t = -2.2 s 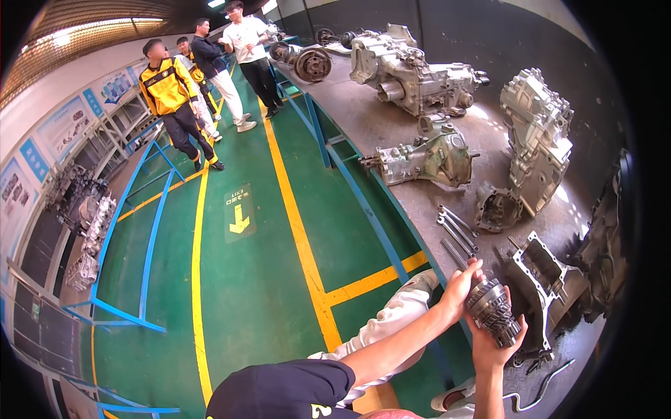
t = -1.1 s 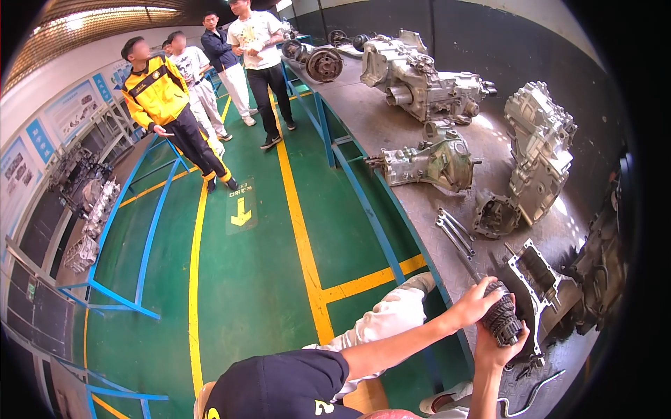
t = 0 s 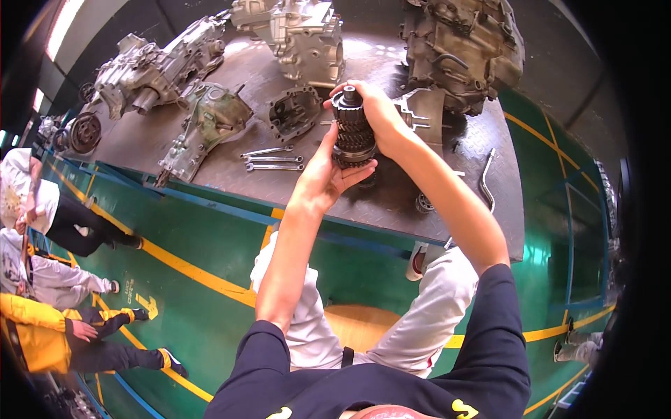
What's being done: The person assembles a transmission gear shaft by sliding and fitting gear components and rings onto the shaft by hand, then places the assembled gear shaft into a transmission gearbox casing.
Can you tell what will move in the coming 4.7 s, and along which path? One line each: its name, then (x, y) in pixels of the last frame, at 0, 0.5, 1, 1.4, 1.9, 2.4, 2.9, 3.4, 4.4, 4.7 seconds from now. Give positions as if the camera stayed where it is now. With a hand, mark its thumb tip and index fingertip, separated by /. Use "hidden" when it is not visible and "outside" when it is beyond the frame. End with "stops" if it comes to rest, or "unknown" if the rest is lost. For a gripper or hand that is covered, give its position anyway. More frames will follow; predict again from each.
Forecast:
main gear shaft with stacked gears: (353, 133) (348, 142) (354, 141) (352, 139) (354, 140) (354, 147) (342, 143) (319, 147) (340, 151) (342, 152)
internally toothed steel sleeve ring: hidden hidden hidden hidden hidden hidden hidden (361, 174) (343, 115) (345, 117)
left hand: (333, 124)/(362, 136) (331, 139)/(348, 145) (338, 138)/(354, 146) (339, 143)/(353, 150) (339, 144)/(353, 153) (337, 149)/(354, 156) (324, 149)/(346, 156) (297, 147)/(333, 158) (324, 149)/(340, 154) (328, 152)/(340, 154)
right hand: (350, 83)/(332, 93) (333, 132)/(334, 100) (361, 115)/(344, 97) (350, 135)/(346, 93) (353, 137)/(351, 95) (355, 145)/(349, 101) (377, 135)/(378, 100) (357, 188)/(365, 161) (338, 138)/(340, 86) (335, 138)/(343, 92)

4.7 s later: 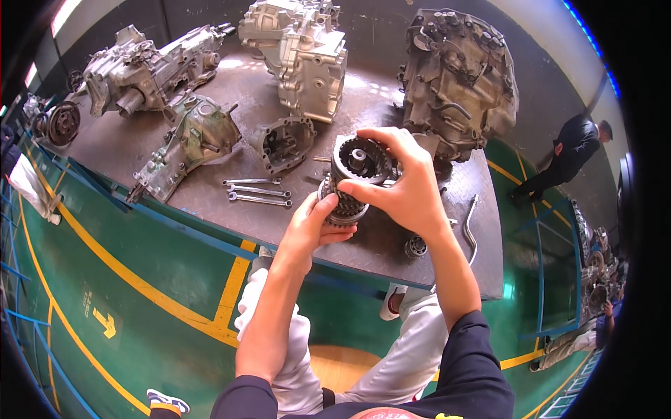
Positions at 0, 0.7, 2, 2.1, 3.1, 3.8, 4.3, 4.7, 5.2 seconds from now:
main gear shaft with stacked gears: (345, 195) (333, 199) (339, 204) (339, 204) (341, 211) (334, 206) (336, 210) (341, 210) (341, 208)
left hand: (334, 194)/(340, 196) (319, 193)/(331, 197) (321, 199)/(337, 207) (321, 198)/(336, 206) (328, 202)/(335, 202) (318, 202)/(330, 206) (321, 201)/(330, 205) (328, 202)/(337, 203) (326, 196)/(336, 201)
right hand: (349, 182)/(364, 134) (331, 182)/(359, 131) (351, 198)/(354, 133) (356, 198)/(353, 135) (339, 183)/(368, 138) (333, 194)/(355, 133) (333, 181)/(364, 134) (340, 177)/(375, 146) (347, 183)/(369, 133)

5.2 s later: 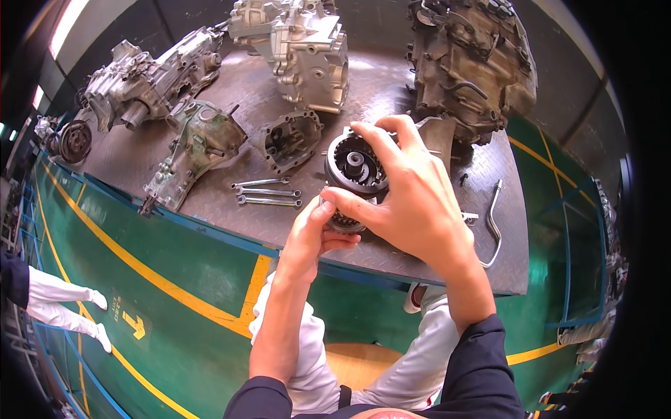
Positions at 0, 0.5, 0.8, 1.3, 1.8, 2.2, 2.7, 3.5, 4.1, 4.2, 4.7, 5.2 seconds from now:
main gear shaft with stacked gears: (349, 209) (348, 208) (349, 209) (351, 206) (348, 207) (331, 187) (333, 185) (352, 192) (349, 194) (350, 193) (356, 190) (350, 191)
internally toothed steel sleeve ring: (358, 163) (355, 164) (354, 162) (354, 161) (349, 177) (326, 162) (326, 161) (355, 167) (355, 169) (356, 168) (362, 165) (354, 165)
short input shaft with bearing: (434, 245) (434, 245) (434, 245) (434, 245) (434, 245) (434, 245) (434, 245) (435, 235) (352, 128) (351, 126) (358, 128) (334, 143)
left hand: (330, 200)/(345, 201) (327, 202)/(345, 203) (328, 202)/(345, 202) (326, 196)/(347, 203) (322, 200)/(346, 206) (308, 191)/(339, 198) (310, 188)/(337, 196) (330, 191)/(354, 199) (330, 190)/(350, 197) unknown
right hand: (345, 189)/(367, 130) (341, 194)/(361, 133) (342, 190)/(362, 135) (346, 188)/(362, 134) (346, 206)/(359, 141) (400, 172)/(411, 133) (459, 240)/(461, 236) (418, 245)/(433, 215) (344, 161)/(349, 119) (346, 158)/(350, 115) (350, 136)/(369, 121) (351, 55)/(330, 36)

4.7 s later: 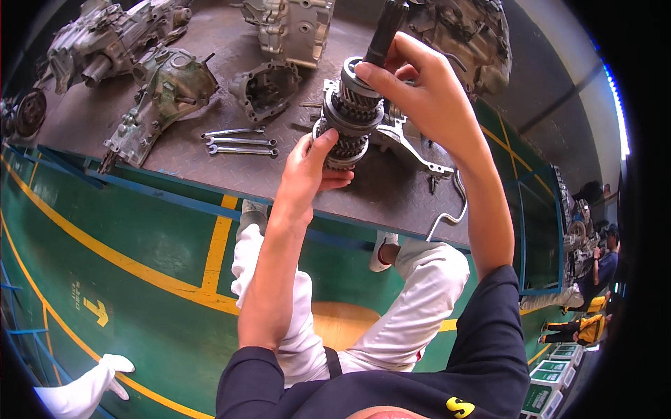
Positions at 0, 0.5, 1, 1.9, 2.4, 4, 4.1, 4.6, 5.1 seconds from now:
main gear shaft with stacked gears: (345, 134) (338, 134) (343, 136) (349, 133) (348, 127) (304, 127) (300, 129) (282, 154) (279, 185)
internally toothed steel sleeve ring: (352, 110) (344, 110) (350, 111) (363, 111) (362, 105) (293, 101) (288, 104) (262, 143) (257, 184)
short input shaft with bearing: (370, 66) (362, 69) (370, 72) (390, 69) (379, 65) (410, 162) (391, 174) (363, 182) (373, 182)
left hand: (330, 129)/(339, 143) (325, 130)/(334, 140) (328, 131)/(338, 141) (342, 132)/(344, 143) (341, 129)/(343, 139) (280, 126)/(314, 140) (274, 128)/(311, 140) (257, 153)/(294, 157) (261, 182)/(290, 175)
right hand: (362, 72)/(373, 65) outside (366, 2)/(406, 7) (377, 115)/(375, 58) (393, 24)/(369, 32) (433, 121)/(420, 134) (395, 147)/(389, 156) (355, 186)/(356, 183) (410, 149)/(418, 132)

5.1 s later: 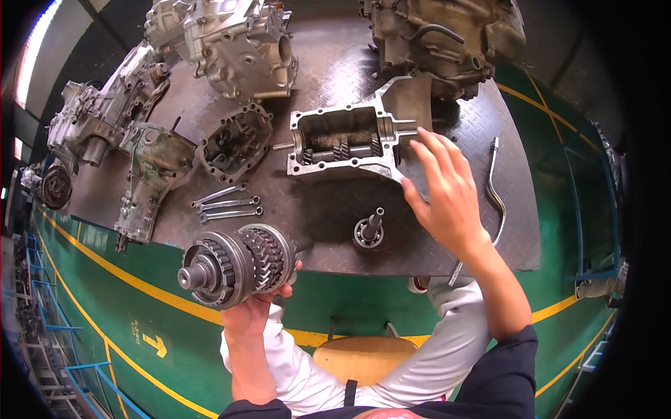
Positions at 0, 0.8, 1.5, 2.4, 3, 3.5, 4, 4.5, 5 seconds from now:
main gear shaft with stacked gears: (246, 264) (230, 269) (254, 290) (296, 263) (290, 253) (282, 246) (290, 241) (336, 272) (364, 268)
internally toothed steel sleeve ring: (222, 269) (203, 276) (232, 306) (312, 267) (305, 254) (287, 239) (291, 237) (360, 276) (401, 280)
open gearbox casing half: (351, 139) (353, 139) (362, 169) (360, 140) (359, 134) stops
left hand: (220, 272)/(264, 244) (203, 281)/(242, 245) (276, 293)/(259, 256) (269, 292)/(283, 227) (269, 286)/(280, 223) (271, 266)/(288, 225) (263, 269)/(290, 235) (354, 292)/(322, 231) (376, 298)/(322, 239)
right hand: (412, 177)/(419, 151) (415, 200)/(424, 197) (418, 245)/(418, 234) (439, 197)/(439, 174) (335, 305)/(318, 286) (305, 289)/(300, 231) (327, 294)/(304, 247) (355, 309)/(349, 262) (378, 301)/(427, 231)

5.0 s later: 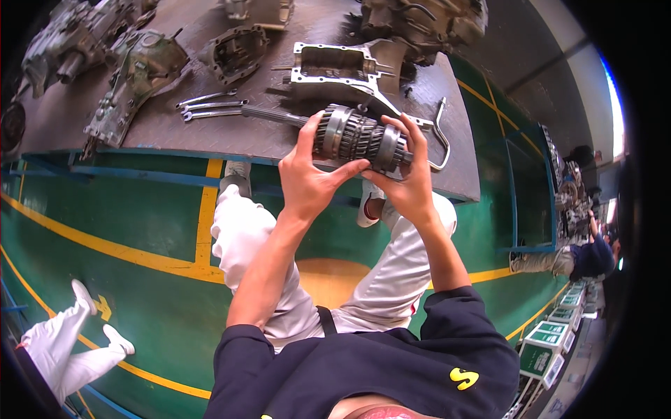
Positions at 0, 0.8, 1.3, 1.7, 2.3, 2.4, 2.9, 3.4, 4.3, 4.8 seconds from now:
main gear shaft with stacked gears: (356, 138) (311, 127) (276, 111) (307, 112) (331, 110) (332, 109) (327, 102) (346, 81) (325, 53) (325, 62)
internally toothed steel sleeve ring: (386, 148) (320, 129) (276, 109) (321, 111) (355, 107) (355, 105) (359, 103) (370, 91) (339, 58) (342, 65)
short input shaft with bearing: (363, 109) (353, 121) (349, 126) (398, 103) (391, 105) (388, 105) (417, 105) (402, 106) (366, 70) (368, 73)
left hand: (367, 163)/(324, 114) (303, 148)/(276, 106) (239, 128)/(276, 109) (284, 125)/(282, 103) (342, 124)/(311, 98) (341, 122)/(311, 97) (362, 126)/(297, 91) (364, 105)/(314, 55) (316, 56)/(285, 35) (307, 50)/(293, 53)
right hand: (365, 173)/(404, 113) (313, 162)/(345, 94) (344, 116)/(364, 108) (438, 100)/(436, 93) (433, 109)/(436, 84) (434, 108)/(439, 71) (458, 119)/(457, 88) (417, 122)/(429, 119) (383, 77)/(391, 79) (384, 70)/(389, 80)

